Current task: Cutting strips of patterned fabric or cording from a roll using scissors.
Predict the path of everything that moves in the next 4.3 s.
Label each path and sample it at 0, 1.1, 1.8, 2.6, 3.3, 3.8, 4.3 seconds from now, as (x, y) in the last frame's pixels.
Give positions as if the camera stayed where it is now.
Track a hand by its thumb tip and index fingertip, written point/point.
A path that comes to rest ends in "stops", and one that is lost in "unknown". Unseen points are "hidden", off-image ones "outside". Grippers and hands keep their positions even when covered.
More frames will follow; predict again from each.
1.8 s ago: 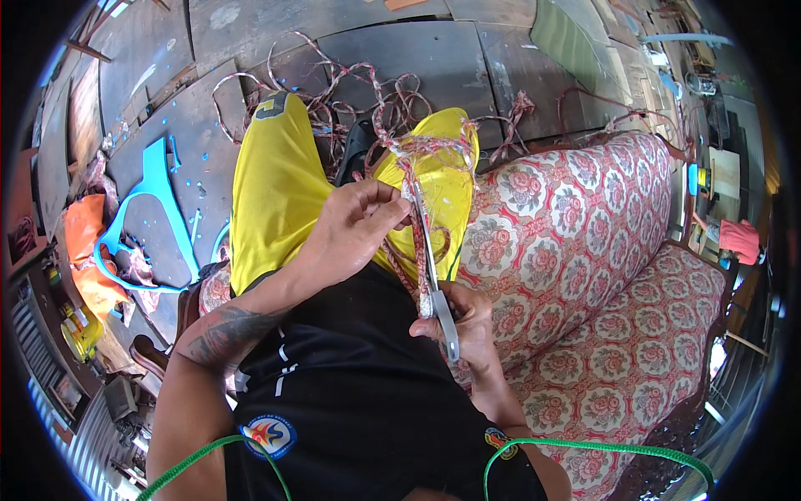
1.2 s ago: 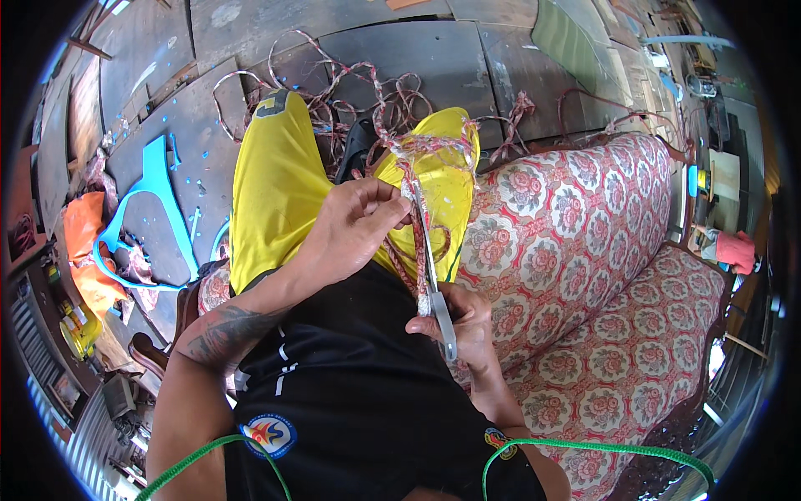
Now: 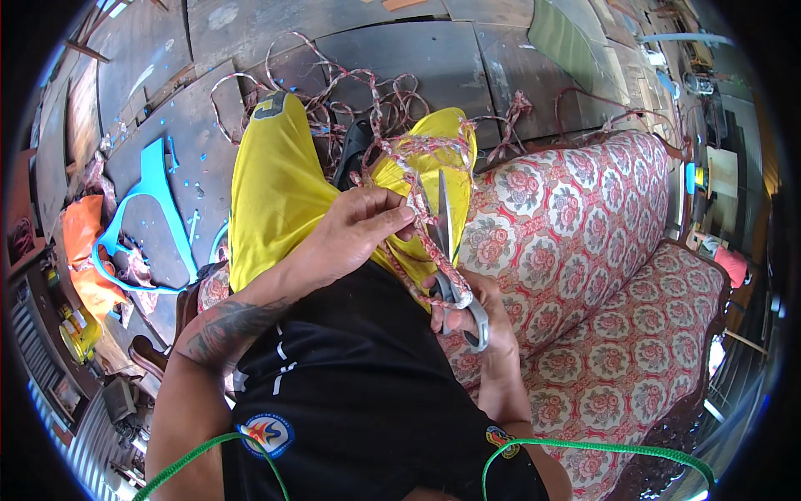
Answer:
metal scissors: (453, 273) (437, 268) (439, 271) (441, 273) (409, 234) stops
red and white patterned fabric cord: (425, 238) (428, 233) (429, 236) (425, 218) (410, 187) (415, 184) (416, 184)
left hand: (412, 212)/(413, 222) (419, 209)/(408, 212) (413, 192)/(416, 202) (435, 135)/(418, 143) (406, 169)/(418, 171) (428, 182)/(432, 177) (428, 186)/(426, 184)
right hand: (438, 322)/(431, 287) (400, 306)/(422, 260) (406, 300)/(427, 280) (414, 307)/(429, 294) (383, 264)/(404, 249) (377, 266)/(407, 242) (374, 268)/(397, 238)

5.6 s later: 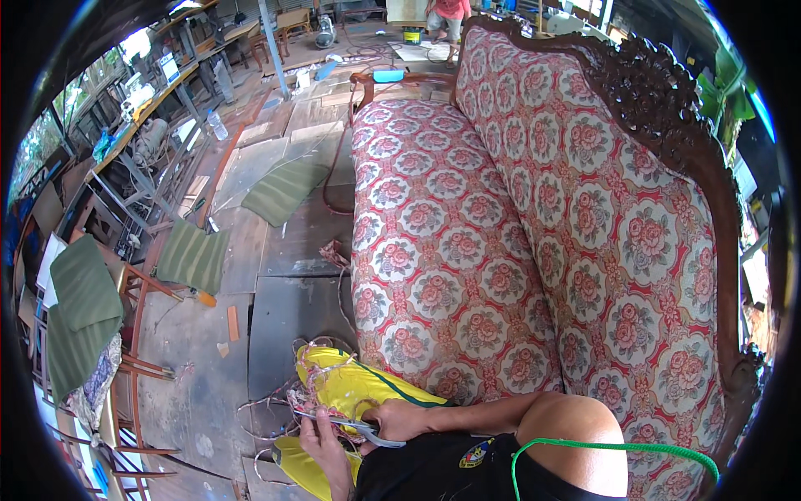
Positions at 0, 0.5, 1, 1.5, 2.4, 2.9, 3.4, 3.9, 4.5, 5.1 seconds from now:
left hand: (320, 412)/(315, 402) (319, 418)/(316, 409) (317, 421)/(311, 410) (295, 425)/(301, 411) (307, 426)/(309, 420) (313, 425)/(314, 417) (302, 414)/(307, 409) (304, 416)/(304, 408) (307, 416)/(309, 408) (305, 415)/(309, 412)
right hand: (366, 450)/(370, 427) (366, 455)/(373, 430) (365, 457)/(372, 429) (365, 457)/(366, 427) (374, 454)/(380, 425) (382, 451)/(389, 421) (379, 447)/(386, 432) (375, 449)/(386, 429) (373, 450)/(379, 421) (374, 451)/(382, 423)

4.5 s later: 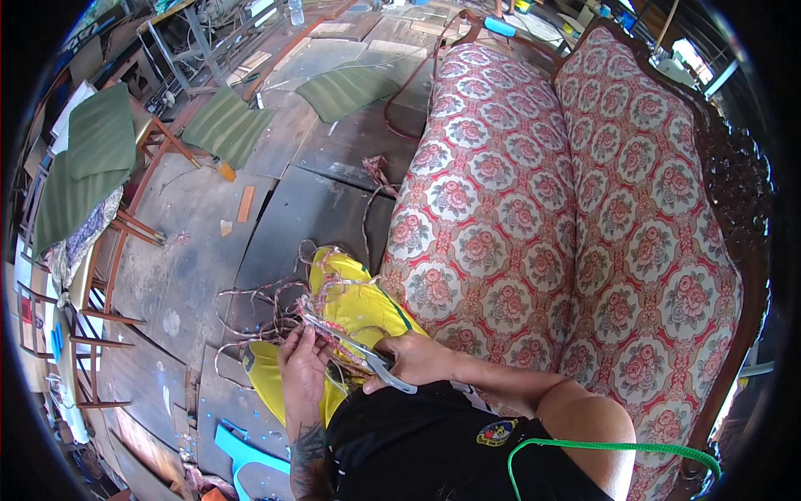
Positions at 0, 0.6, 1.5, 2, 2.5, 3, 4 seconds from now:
metal scissors: (369, 357) (367, 356) (388, 349) (390, 348) (392, 348) stops
red and white patterned fabric cord: (335, 342) (334, 342) (353, 328) (359, 334) (363, 336) (368, 338) (375, 341)
left hand: (307, 329)/(312, 321) (307, 328)/(312, 326) (320, 316)/(326, 309) (328, 321)/(335, 318) (335, 324)/(341, 322) (341, 325)/(349, 328) (357, 336)/(360, 341)
right hand: (369, 390)/(382, 359) (369, 392)/(384, 362) (392, 391)/(390, 361) (388, 389)/(393, 359) (385, 388)/(394, 359) (389, 385)/(408, 365) (390, 388)/(400, 362)

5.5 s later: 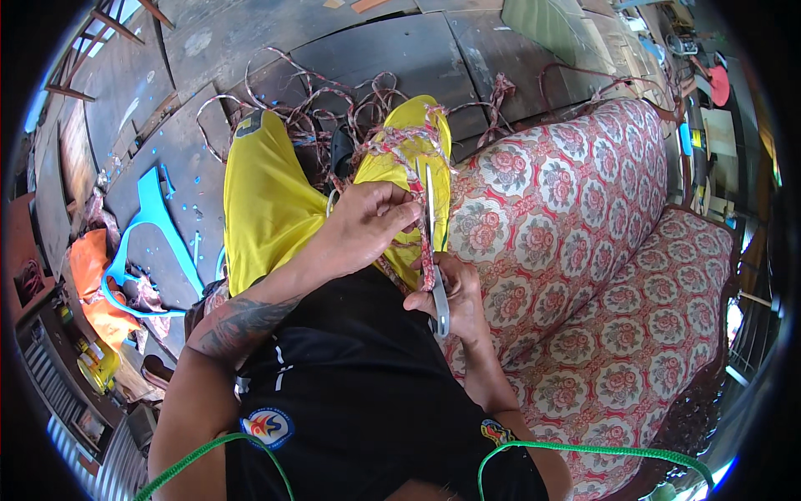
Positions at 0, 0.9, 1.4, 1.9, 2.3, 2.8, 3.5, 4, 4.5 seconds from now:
metal scissors: (436, 263) (431, 260) (438, 264) (436, 267) (435, 265) (442, 274) (441, 275) (458, 278) (479, 263)
red and white patterned fabric cord: (424, 238) (422, 235) (426, 239) (425, 240) (422, 238) (425, 243) (426, 247) (430, 195) (438, 148)
left hand: (416, 211)/(412, 216) (411, 205)/(409, 210) (415, 207)/(413, 212) (420, 210)/(416, 215) (412, 195)/(416, 201) (416, 208)/(416, 213) (421, 215)/(416, 218) (342, 118)/(371, 127) (347, 89)/(332, 100)
right hand: (397, 301)/(421, 272) (398, 297)/(424, 282) (402, 304)/(424, 267) (395, 297)/(427, 286) (403, 297)/(430, 287) (410, 312)/(435, 288) (407, 306)/(434, 293) (428, 321)/(444, 305) (453, 301)/(444, 285)

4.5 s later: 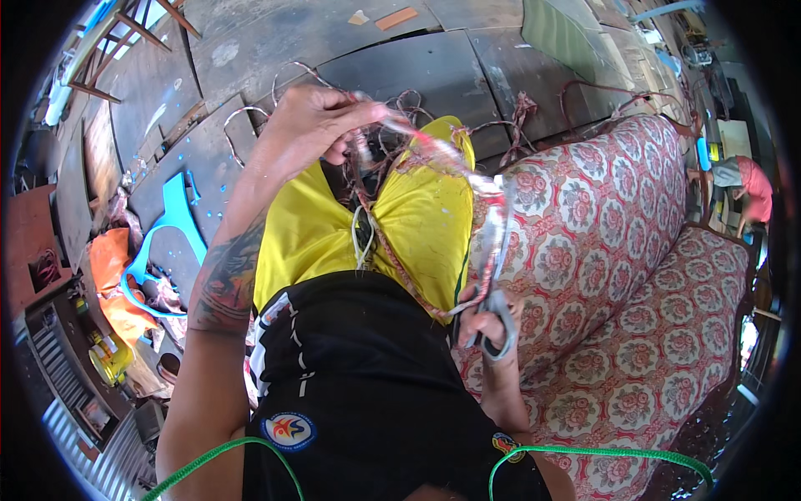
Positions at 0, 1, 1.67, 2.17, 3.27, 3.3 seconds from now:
metal scissors: (497, 282) (451, 284) (538, 278) (486, 259) (459, 276) (459, 275)
red and white patterned fabric cord: (461, 169) (439, 231) (424, 226) (425, 170) (438, 244) (438, 244)
left hand: (374, 110)/(359, 120) (413, 182)/(421, 181) (318, 121)/(332, 121) outside (424, 212)/(435, 221) (425, 210)/(436, 220)
right hand: (471, 318)/(463, 302) (423, 312)/(443, 305) (495, 329)/(503, 315) (447, 298)/(457, 291) (430, 298)/(442, 295) (431, 299)/(443, 295)

